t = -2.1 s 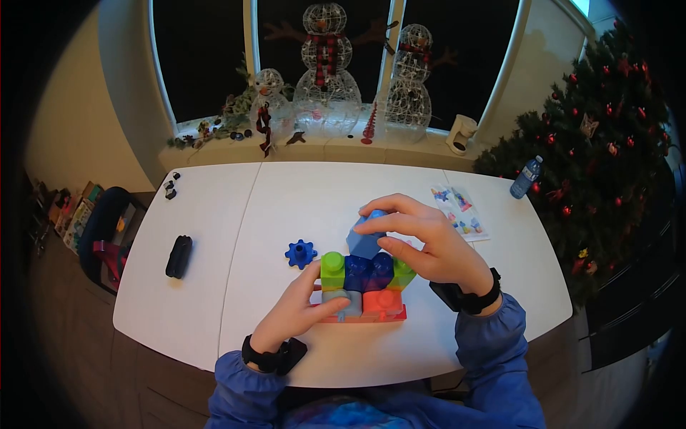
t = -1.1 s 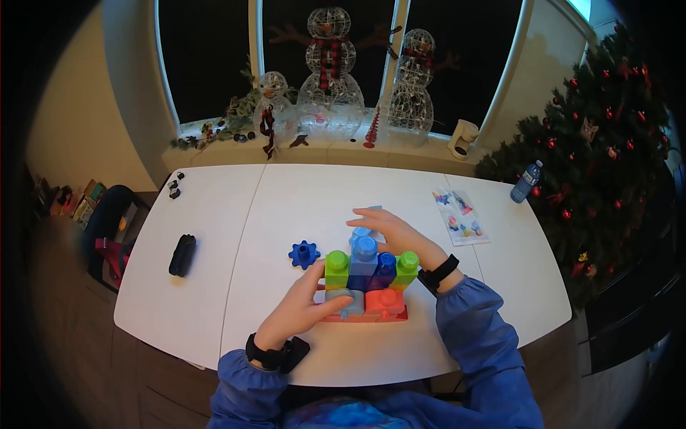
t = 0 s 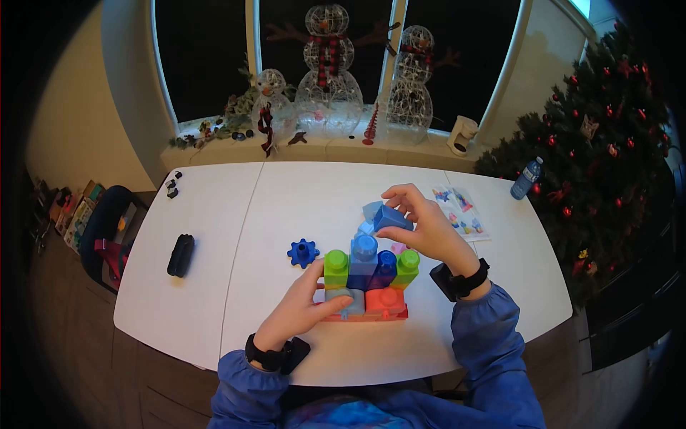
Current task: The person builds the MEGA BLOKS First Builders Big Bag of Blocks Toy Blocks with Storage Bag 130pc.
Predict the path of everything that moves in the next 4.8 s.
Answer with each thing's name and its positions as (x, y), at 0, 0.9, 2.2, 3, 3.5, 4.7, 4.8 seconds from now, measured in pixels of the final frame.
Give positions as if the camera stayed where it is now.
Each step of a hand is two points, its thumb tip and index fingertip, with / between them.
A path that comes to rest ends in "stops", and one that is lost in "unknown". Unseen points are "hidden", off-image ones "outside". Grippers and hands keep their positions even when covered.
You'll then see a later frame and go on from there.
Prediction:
medium blue single-stud block: (392, 221) (394, 269) stops
light blue curved block: (372, 210) (372, 210) (412, 194) (382, 239) stops
right hand: (380, 233)/(383, 201) (393, 219)/(372, 196) (418, 205)/(420, 180) (388, 257)/(391, 215) (384, 259)/(391, 219) (366, 247)/(362, 232) (370, 233)/(370, 212)

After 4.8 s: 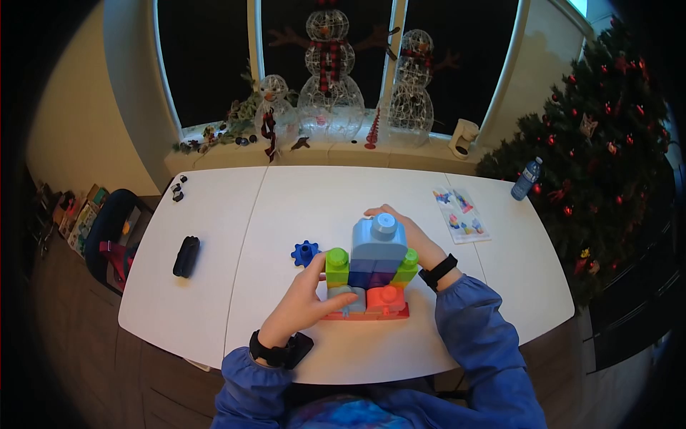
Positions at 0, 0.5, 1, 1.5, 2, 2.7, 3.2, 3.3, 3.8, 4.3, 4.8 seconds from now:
dark blue gear: (304, 253) (304, 253) (304, 253) (311, 256) (304, 290) (348, 309) (346, 306) (346, 302) stops
pink gear: hidden hidden hidden hidden hidden hidden hidden hidden hidden (434, 274) (385, 306)
left hand: (355, 296)/(343, 259) (356, 291)/(344, 251) (339, 277)/(329, 237) (309, 254)/(302, 246) (309, 306)/(294, 283) (349, 326)/(343, 298) (347, 322)/(329, 239) (348, 321)/(331, 237) (350, 282)/(347, 237) (363, 272)/(361, 260) (363, 272)/(361, 261)
right hand: (372, 234)/(372, 213) (383, 220)/(388, 183) (392, 230)/(395, 192) (391, 256)/(392, 235) (390, 256)/(391, 235) (390, 256)/(392, 235) (390, 256)/(392, 235) (391, 257)/(392, 236) (408, 249)/(410, 239) (433, 286)/(446, 273) (389, 319)/(395, 316)

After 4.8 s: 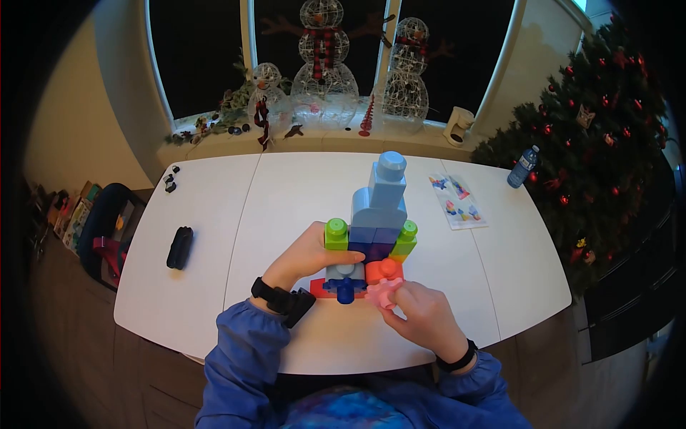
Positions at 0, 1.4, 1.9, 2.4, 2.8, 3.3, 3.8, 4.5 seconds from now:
multicolored block structure with red base: (367, 261) (367, 260) (368, 260) (368, 262) (366, 241) (361, 212) stops
medium blue single-stud block: (362, 234) (362, 234) (364, 234) (363, 236) (360, 213) (354, 181) stops
medium blue single-stud block: (386, 236) (386, 236) (387, 234) (388, 236) (384, 214) (375, 181) stops
light blue curved block: (377, 212) (377, 212) (377, 214) (376, 213) (374, 191) (366, 160) stops
light blue single-stud block: (388, 178) (388, 178) (387, 180) (385, 181) (381, 160) (371, 133) stops
dark blue gear: (345, 287) (345, 287) (347, 289) (347, 290) (347, 268) (342, 234) stops
pink gear: (384, 293) (387, 288) (388, 288) (388, 287) (386, 265) (379, 233) stops
left hand: (361, 257)/(359, 246) (359, 254)/(360, 228) (370, 245)/(350, 227) (347, 264)/(336, 213) (340, 255)/(336, 215) (335, 219)/(335, 192) (269, 214)/(252, 169) (94, 318)/(85, 292)
right hand: (388, 306)/(394, 303) (402, 282)/(423, 269) (388, 244)/(389, 213) (393, 256)/(396, 219) (393, 237)/(396, 214) (387, 207)/(389, 190) (450, 221)/(451, 190) (603, 296)/(605, 281)

